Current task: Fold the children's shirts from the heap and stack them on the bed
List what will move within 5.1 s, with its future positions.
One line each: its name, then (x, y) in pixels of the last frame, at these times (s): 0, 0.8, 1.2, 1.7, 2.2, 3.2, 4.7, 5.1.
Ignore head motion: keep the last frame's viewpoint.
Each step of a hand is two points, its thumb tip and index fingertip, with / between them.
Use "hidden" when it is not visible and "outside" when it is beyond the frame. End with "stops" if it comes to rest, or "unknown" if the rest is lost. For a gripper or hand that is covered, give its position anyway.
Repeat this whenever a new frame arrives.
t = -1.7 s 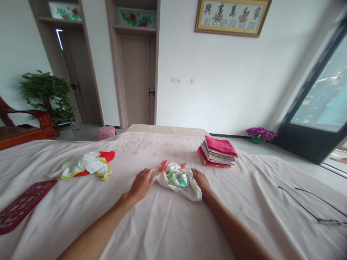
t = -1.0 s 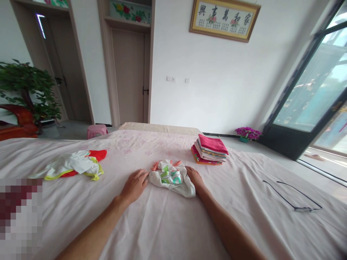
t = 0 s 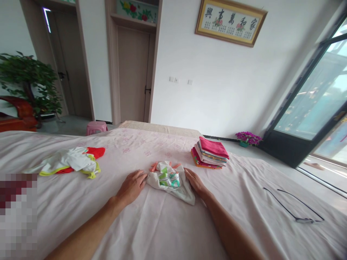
white printed children's tank top with orange trim: (171, 181) (164, 184) (164, 191) (161, 181) (158, 186) (150, 182) (183, 172) (187, 170)
left hand: (144, 181)/(148, 176) (145, 173)/(143, 162) (156, 180)/(157, 174) (139, 165)/(139, 167) (136, 168)/(139, 165) (117, 159)/(120, 156) (170, 182)/(167, 177) (165, 169)/(164, 171)
right hand: (185, 171)/(180, 170) (167, 169)/(167, 168) (160, 177)/(156, 169) (170, 169)/(170, 172) (175, 163)/(175, 172) (171, 179)/(170, 179) (202, 146)/(197, 151) (216, 143)/(210, 146)

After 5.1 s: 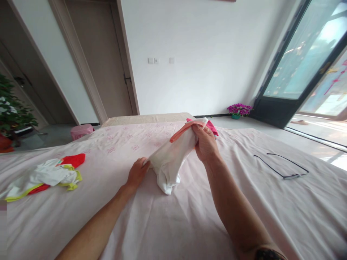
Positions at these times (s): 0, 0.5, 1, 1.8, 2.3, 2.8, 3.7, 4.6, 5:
white printed children's tank top with orange trim: (171, 157) (129, 151) (128, 168) (121, 161) (119, 166) (129, 126) (141, 171) stops
left hand: (150, 161)/(150, 163) (93, 139)/(94, 139) (110, 158)/(107, 152) (77, 179)/(83, 176) (90, 153)/(85, 158) (89, 140)/(92, 140) (123, 161)/(126, 159) (127, 163)/(128, 157) (127, 163)/(127, 157)
right hand: (193, 123)/(189, 127) (188, 125)/(188, 131) (168, 148)/(168, 149) (168, 157)/(167, 161) (163, 144)/(164, 146) (179, 118)/(178, 124) (169, 142)/(172, 139) (158, 157)/(158, 151) (163, 140)/(163, 134)

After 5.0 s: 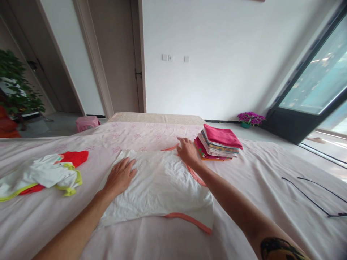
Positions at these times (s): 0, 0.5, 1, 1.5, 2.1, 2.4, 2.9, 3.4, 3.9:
left hand: (134, 169)/(134, 161) (126, 164)/(122, 157) (168, 167)/(167, 157) (122, 153)/(117, 149) (157, 178)/(153, 166) (114, 177)/(110, 166) (145, 191)/(145, 175) (115, 186)/(114, 173) (114, 186)/(114, 175)
right hand: (178, 147)/(177, 139) (176, 163)/(178, 154) (176, 163)/(178, 154) (176, 163)/(178, 154) (176, 163)/(178, 155) (176, 163)/(178, 155) (176, 163)/(177, 155) (183, 167)/(180, 159) (214, 247)/(196, 224)

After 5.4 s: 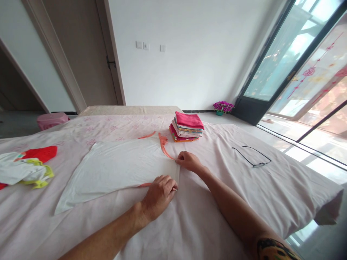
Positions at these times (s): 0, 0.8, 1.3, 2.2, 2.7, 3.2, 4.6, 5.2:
white printed children's tank top with orange trim: (124, 165) (122, 165) (121, 165) (121, 164) (122, 155) (123, 155) (132, 161) (132, 162)
left hand: (173, 190)/(175, 191) (164, 183)/(171, 183) (156, 180)/(158, 179) (64, 204)/(74, 201) (85, 159)/(87, 158) (81, 178)/(89, 171) (98, 169)/(97, 159) (98, 168)/(97, 159)
right hand: (177, 161)/(179, 161) (179, 165)/(174, 166) (170, 158)/(168, 157) (160, 179)/(160, 181) (159, 151)/(160, 153) (162, 164)/(158, 163) (159, 134)/(158, 132) (154, 136)/(153, 135)

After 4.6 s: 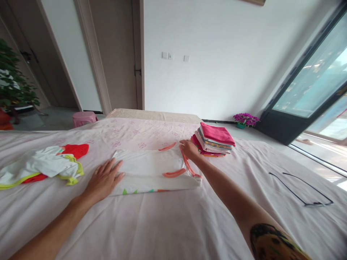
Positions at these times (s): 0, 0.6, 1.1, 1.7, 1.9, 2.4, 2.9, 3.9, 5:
white printed children's tank top with orange trim: (152, 170) (153, 171) (149, 172) (147, 173) (148, 177) (149, 177) stops
left hand: (121, 175)/(120, 163) (121, 174)/(121, 163) (113, 160)/(116, 159) (121, 151)/(123, 150) (113, 159)/(116, 159) (109, 172)/(113, 173) (131, 168)/(140, 169) (132, 174)/(133, 163) (119, 167)/(115, 167)
right hand: (182, 145)/(180, 142) (177, 146)/(176, 145) (174, 150)/(177, 149) (179, 152)/(177, 151) (184, 159)/(180, 160) (188, 166)/(182, 166) (178, 166)/(173, 166) (174, 174)/(174, 161) (176, 173)/(176, 162)

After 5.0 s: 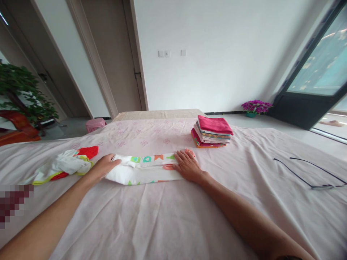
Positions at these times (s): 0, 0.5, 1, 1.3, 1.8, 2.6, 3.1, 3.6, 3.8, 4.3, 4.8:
white printed children's tank top with orange trim: (152, 169) (166, 169) (168, 167) (169, 167) (168, 167) (150, 168) (148, 170) (145, 170) (144, 169) (145, 167) (158, 169)
left hand: (122, 162)/(120, 162) (156, 159)/(157, 157) (161, 155)/(163, 158) (170, 167)/(169, 157) (147, 158)/(143, 152) (138, 160)/(135, 160) (130, 168)/(132, 162) (130, 165)/(133, 158) (131, 163)/(133, 157) (137, 156)/(139, 150) (165, 154)/(161, 149)
right hand: (174, 165)/(175, 155) (174, 165)/(175, 155) (174, 165)/(175, 155) (173, 165)/(175, 155) (195, 149)/(193, 147) (193, 155)/(192, 151) (193, 155)/(191, 151) (160, 172)/(156, 170) (153, 175)/(152, 173) (154, 176)/(153, 176) (162, 174)/(159, 172)

